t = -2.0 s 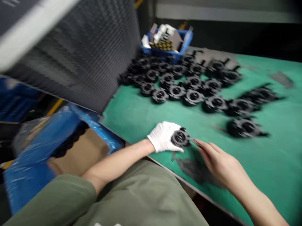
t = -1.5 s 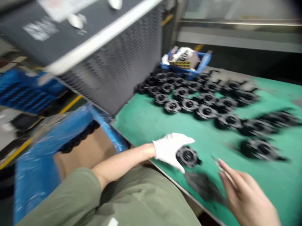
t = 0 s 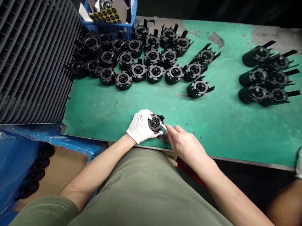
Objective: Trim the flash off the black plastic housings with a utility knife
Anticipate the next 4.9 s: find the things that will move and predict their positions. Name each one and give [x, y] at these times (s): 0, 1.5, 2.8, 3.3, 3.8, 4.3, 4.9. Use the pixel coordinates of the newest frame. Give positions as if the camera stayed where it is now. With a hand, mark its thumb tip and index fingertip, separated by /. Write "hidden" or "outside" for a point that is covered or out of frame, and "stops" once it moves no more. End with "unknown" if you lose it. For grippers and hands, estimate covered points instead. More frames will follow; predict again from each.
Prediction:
slim utility knife: [165, 127] [170, 124] [171, 128] stops
left hand: [163, 134]/[152, 117] [158, 133]/[166, 107] [163, 129]/[156, 108] [164, 133]/[159, 113] stops
right hand: [168, 132]/[168, 133] [174, 126]/[171, 124] [177, 132]/[171, 124] [175, 130]/[172, 122] [173, 132]/[169, 126] [171, 131]/[169, 124] [173, 132]/[173, 123]

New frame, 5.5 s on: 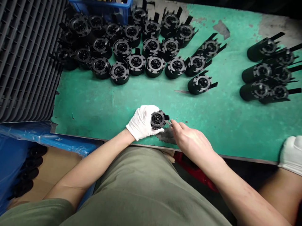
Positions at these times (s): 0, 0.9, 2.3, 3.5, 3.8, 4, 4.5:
black plastic housing: [159, 119] [158, 120] [159, 120] [155, 113] [155, 113] [156, 112] [157, 115]
slim utility knife: [170, 124] [170, 123] [172, 118] [164, 116] [167, 119] [166, 116] [174, 116]
left hand: [167, 132]/[159, 111] [167, 132]/[159, 111] [161, 134]/[164, 106] [160, 123]/[150, 110] [160, 124]/[151, 110] [162, 123]/[152, 110] [163, 133]/[151, 99]
right hand: [177, 131]/[173, 123] [175, 131]/[172, 121] [175, 118]/[179, 119] [173, 120]/[164, 113] [175, 123]/[166, 113] [172, 120]/[164, 112] [177, 121]/[172, 113]

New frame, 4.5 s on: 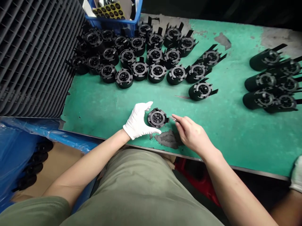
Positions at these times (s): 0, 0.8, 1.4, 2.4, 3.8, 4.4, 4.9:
slim utility knife: [174, 121] [170, 117] [170, 118] [170, 117] [166, 121] [166, 119] [173, 122]
left hand: [161, 136]/[152, 103] [161, 133]/[160, 108] [162, 133]/[160, 108] [162, 133]/[159, 110] [164, 130]/[156, 110] [162, 130]/[157, 109] [159, 132]/[165, 105]
right hand: [176, 125]/[172, 117] [173, 120]/[176, 122] [175, 119]/[176, 120] [175, 117]/[174, 115] [174, 126]/[170, 123] [172, 125]/[170, 118] [177, 126]/[173, 121]

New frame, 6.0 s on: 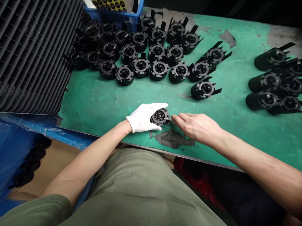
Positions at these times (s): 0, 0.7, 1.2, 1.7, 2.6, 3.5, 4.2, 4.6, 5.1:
slim utility knife: [170, 119] [173, 120] [172, 120] [172, 121] [179, 120] [167, 119] [166, 120] [167, 119] [165, 120]
left hand: [160, 129]/[167, 106] [159, 129]/[169, 106] [159, 129]/[169, 106] [159, 129]/[169, 106] [159, 128]/[169, 106] [158, 127]/[160, 105] [158, 127]/[160, 106] [155, 124]/[159, 104] [156, 125]/[158, 105]
right hand: [185, 121]/[177, 122] [177, 124]/[176, 120] [185, 125]/[180, 128] [184, 123]/[178, 126] [182, 123]/[174, 121] [170, 123]/[169, 119] [170, 125]/[169, 122] [169, 123]/[168, 119] [168, 123]/[168, 122]

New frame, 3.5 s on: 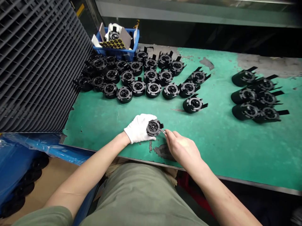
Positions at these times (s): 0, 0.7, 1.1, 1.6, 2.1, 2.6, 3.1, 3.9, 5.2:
black plastic housing: [154, 127] [154, 127] [154, 127] [153, 127] [152, 132] [151, 132] [152, 132] [152, 132] [164, 127]
slim utility knife: [164, 132] [163, 133] [164, 132] [162, 133] [166, 140] [161, 138] [160, 136] [163, 135] [169, 147]
left hand: [156, 140]/[156, 120] [157, 140]/[156, 121] [153, 137]/[156, 119] [154, 138]/[155, 119] [158, 147]/[144, 131] [157, 145]/[151, 123] [156, 144]/[153, 123] [156, 143]/[153, 122] [164, 139]/[157, 115]
right hand: [167, 136]/[166, 131] [166, 138]/[166, 135] [166, 136]/[165, 132] [165, 136]/[165, 135] [168, 144]/[164, 135] [164, 142]/[162, 137] [171, 142]/[166, 140] [169, 140]/[166, 133] [174, 127]/[159, 125]

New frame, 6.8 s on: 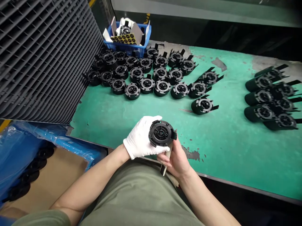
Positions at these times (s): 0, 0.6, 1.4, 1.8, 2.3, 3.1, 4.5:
black plastic housing: [161, 134] [165, 136] [155, 128] [155, 119] [156, 122] [167, 134] [154, 124]
slim utility knife: [167, 160] [173, 160] [177, 153] [184, 148] [183, 146] [194, 147] [173, 130]
left hand: [168, 148]/[162, 120] [172, 150]/[166, 131] [156, 139]/[156, 116] [139, 123]/[148, 106] [148, 129]/[151, 110] [163, 144]/[176, 127] [156, 130]/[153, 114]
right hand: [174, 133]/[158, 142] [176, 137]/[163, 146] [172, 139]/[167, 133] [182, 137]/[178, 130] [180, 136]/[177, 129] [195, 136]/[187, 129] [177, 136]/[171, 128]

